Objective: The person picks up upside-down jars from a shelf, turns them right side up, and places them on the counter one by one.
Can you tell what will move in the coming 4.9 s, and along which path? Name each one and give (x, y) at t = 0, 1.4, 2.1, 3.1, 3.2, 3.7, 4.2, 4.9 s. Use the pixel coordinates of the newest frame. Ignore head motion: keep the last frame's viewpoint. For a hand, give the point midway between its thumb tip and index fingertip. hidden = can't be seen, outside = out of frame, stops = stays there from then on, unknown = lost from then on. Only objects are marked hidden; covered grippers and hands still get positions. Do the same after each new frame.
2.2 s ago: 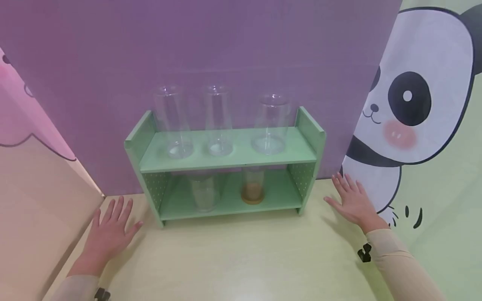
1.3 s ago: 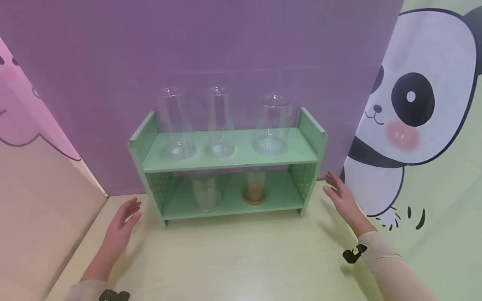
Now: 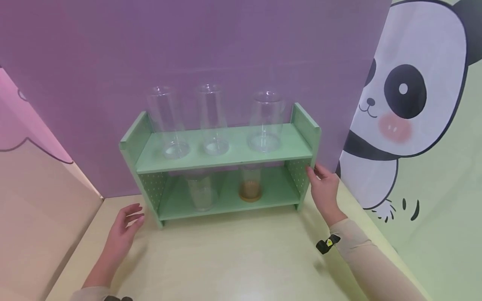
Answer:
clear plastic jar with clear lid: (200, 187) (200, 187) (200, 187) (200, 187) (200, 188) (200, 188) (203, 191) (210, 201)
left hand: (138, 208) (174, 210) (184, 202) (191, 191) (191, 191) (193, 191) (193, 194) (200, 207)

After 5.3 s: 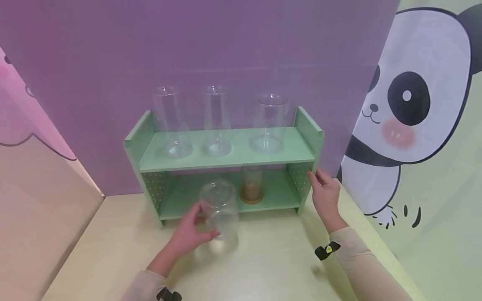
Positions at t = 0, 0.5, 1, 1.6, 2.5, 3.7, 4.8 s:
clear plastic jar with clear lid: (220, 209) (228, 216) (233, 220) (240, 224) (242, 224) (243, 219) (241, 216)
left hand: (211, 218) (217, 222) (222, 223) (227, 226) (228, 231) (216, 223) (211, 212)
right hand: (302, 168) (304, 169) (260, 198) (236, 208) (236, 207) (254, 209) (252, 219)

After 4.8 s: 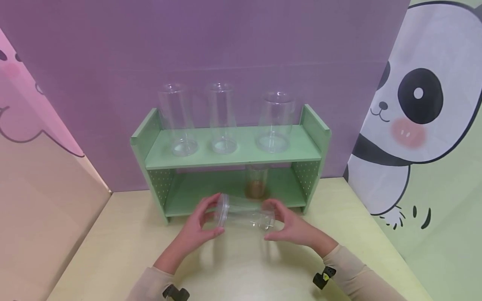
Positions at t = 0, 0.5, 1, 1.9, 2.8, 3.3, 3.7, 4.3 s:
clear plastic jar with clear lid: (246, 214) (241, 220) (245, 224) (244, 223) (237, 227) (235, 228) (236, 226) (225, 224)
left hand: (216, 209) (225, 205) (235, 205) (236, 205) (230, 207) (228, 208) (228, 207) (217, 206)
right hand: (257, 218) (246, 229) (239, 230) (240, 229) (305, 178) (309, 160) stops

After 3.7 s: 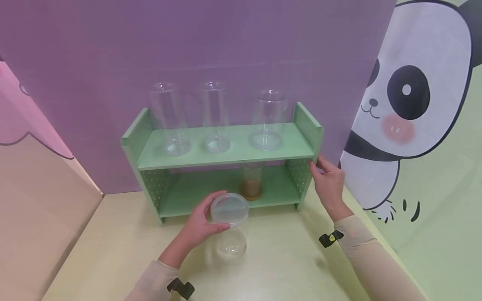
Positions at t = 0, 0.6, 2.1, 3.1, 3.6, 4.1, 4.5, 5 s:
clear plastic jar with clear lid: (230, 225) (220, 223) (174, 223) stops
left hand: (223, 206) (212, 205) (163, 206) (164, 211) (164, 211) (158, 208) (137, 189) (134, 162)

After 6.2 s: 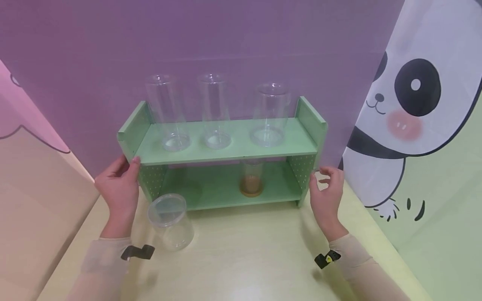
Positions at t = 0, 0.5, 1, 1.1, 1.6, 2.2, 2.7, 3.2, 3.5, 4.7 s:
clear plastic jar with tan lid: (252, 176) (252, 176) (252, 176) (252, 176) (253, 177) (254, 178) (252, 187) (249, 198) (247, 203) (243, 210)
left hand: (131, 154) (133, 155) (132, 157) (132, 157) (132, 157) (132, 156) (133, 157) (133, 157) (132, 157) (212, 189)
right hand: (306, 171) (263, 183) (253, 180) (251, 179) (247, 178) (247, 178) (245, 190) (243, 203) (243, 207) (238, 215)

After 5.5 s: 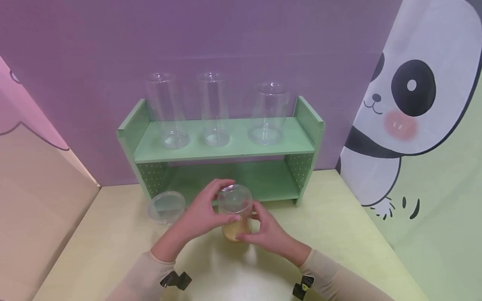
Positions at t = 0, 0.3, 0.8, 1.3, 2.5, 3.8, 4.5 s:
clear plastic jar with tan lid: (236, 213) (237, 213) (239, 209) (240, 210) (245, 208) (241, 218) (242, 219)
left hand: (232, 197) (228, 197) (216, 200) (208, 205) (219, 218) (234, 228) (174, 183)
right hand: (232, 216) (234, 217) (243, 211) (247, 208) (256, 192) (236, 201) (237, 202)

